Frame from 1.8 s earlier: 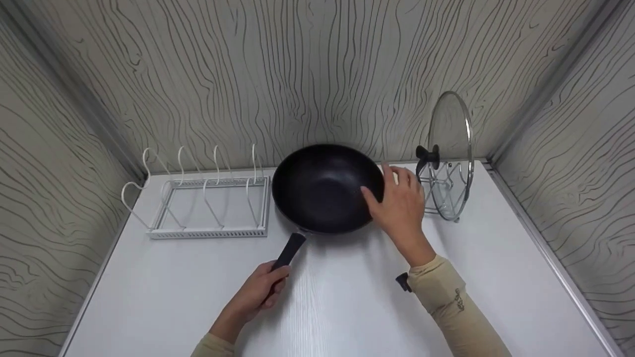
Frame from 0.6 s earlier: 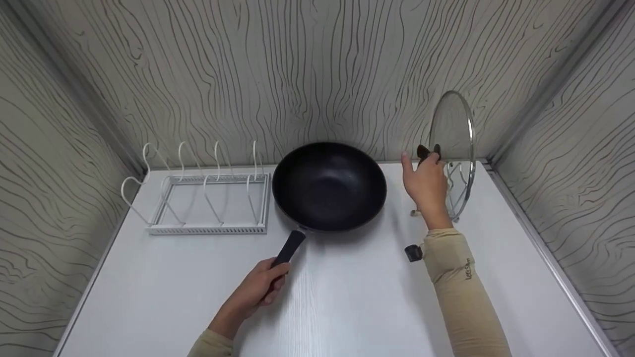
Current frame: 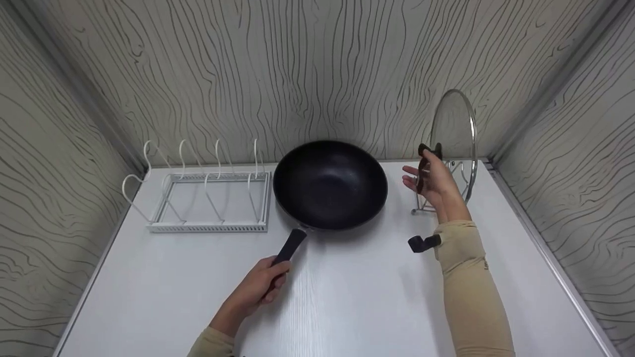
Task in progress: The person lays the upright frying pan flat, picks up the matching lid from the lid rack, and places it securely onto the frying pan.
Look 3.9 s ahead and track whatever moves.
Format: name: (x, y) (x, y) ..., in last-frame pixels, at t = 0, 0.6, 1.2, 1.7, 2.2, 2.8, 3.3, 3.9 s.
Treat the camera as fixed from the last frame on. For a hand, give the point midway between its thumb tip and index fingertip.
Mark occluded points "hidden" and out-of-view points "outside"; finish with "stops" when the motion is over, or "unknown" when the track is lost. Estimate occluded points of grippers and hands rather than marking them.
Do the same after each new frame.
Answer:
glass pan lid with black handle: (452, 154) (453, 152) (452, 152) (452, 152) (454, 150) (453, 147) (453, 143) (453, 139)

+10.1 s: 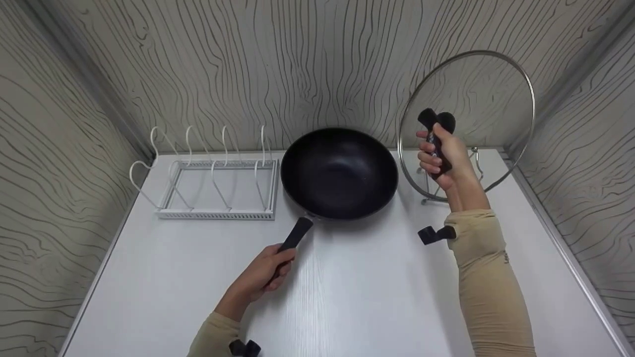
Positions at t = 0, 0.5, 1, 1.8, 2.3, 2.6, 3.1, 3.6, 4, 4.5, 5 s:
glass pan lid with black handle: (466, 126) (456, 127) (448, 130) (438, 132) (433, 134) (430, 134) (424, 135) (421, 136) (419, 137) (415, 138) (412, 138)
right hand: (434, 137) (425, 138) (418, 139) (411, 141) (406, 143) (403, 143) (399, 143) (395, 144) (393, 145) (390, 145) (387, 146)

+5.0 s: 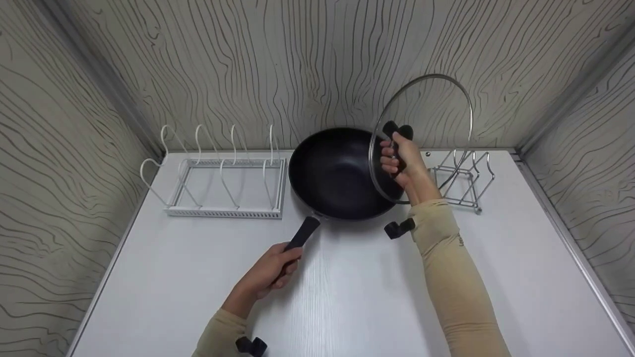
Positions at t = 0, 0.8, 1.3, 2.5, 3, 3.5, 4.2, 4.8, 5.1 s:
glass pan lid with black handle: (421, 139) (416, 140) (414, 142) (408, 147) (405, 147) (403, 149) (397, 152) stops
right hand: (395, 147) (393, 147) (391, 149) (385, 153) (383, 155) (380, 156) (376, 158) stops

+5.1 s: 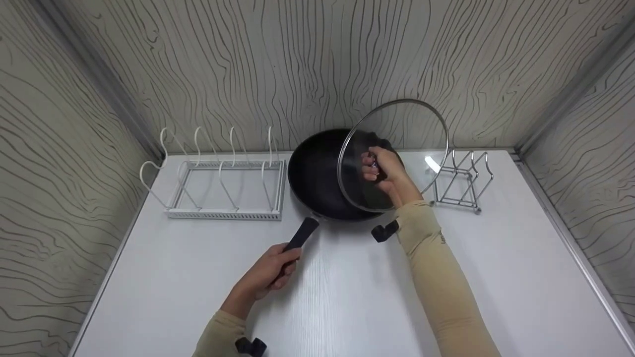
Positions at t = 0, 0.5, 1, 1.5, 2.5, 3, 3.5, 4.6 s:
glass pan lid with black handle: (393, 156) (388, 157) (385, 159) (382, 161) (379, 163) (377, 164) (376, 165) (371, 166)
right hand: (375, 161) (371, 162) (368, 163) (366, 164) (364, 165) stops

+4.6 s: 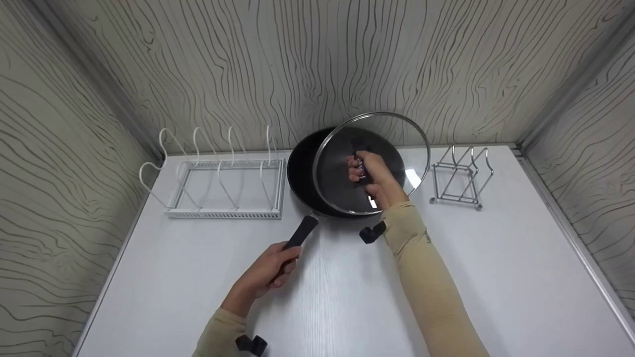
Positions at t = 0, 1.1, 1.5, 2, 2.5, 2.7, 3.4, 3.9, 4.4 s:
glass pan lid with black handle: (371, 164) (366, 165) (365, 166) (362, 166) (360, 167) (359, 167) stops

